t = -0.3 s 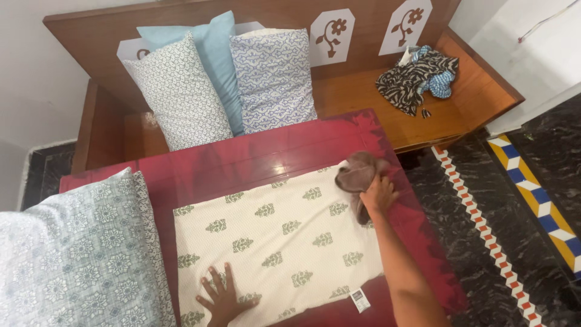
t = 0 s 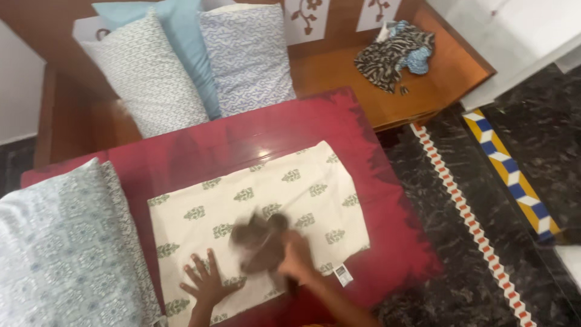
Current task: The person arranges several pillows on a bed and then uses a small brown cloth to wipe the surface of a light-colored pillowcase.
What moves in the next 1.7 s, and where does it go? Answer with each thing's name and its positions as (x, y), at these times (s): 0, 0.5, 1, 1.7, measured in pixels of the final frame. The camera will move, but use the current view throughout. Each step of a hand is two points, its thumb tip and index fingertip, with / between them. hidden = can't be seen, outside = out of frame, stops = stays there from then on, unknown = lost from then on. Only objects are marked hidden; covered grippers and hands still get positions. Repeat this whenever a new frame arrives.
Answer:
small brown cloth: (261, 243) (411, 197) (390, 219) (400, 216)
left hand: (244, 284)/(208, 251) (245, 278)/(206, 248) (235, 264)/(208, 242) (192, 216)/(187, 194)
right hand: (272, 265)/(279, 231) (406, 217)/(430, 194) (384, 210)/(403, 196) (308, 175)/(320, 159)

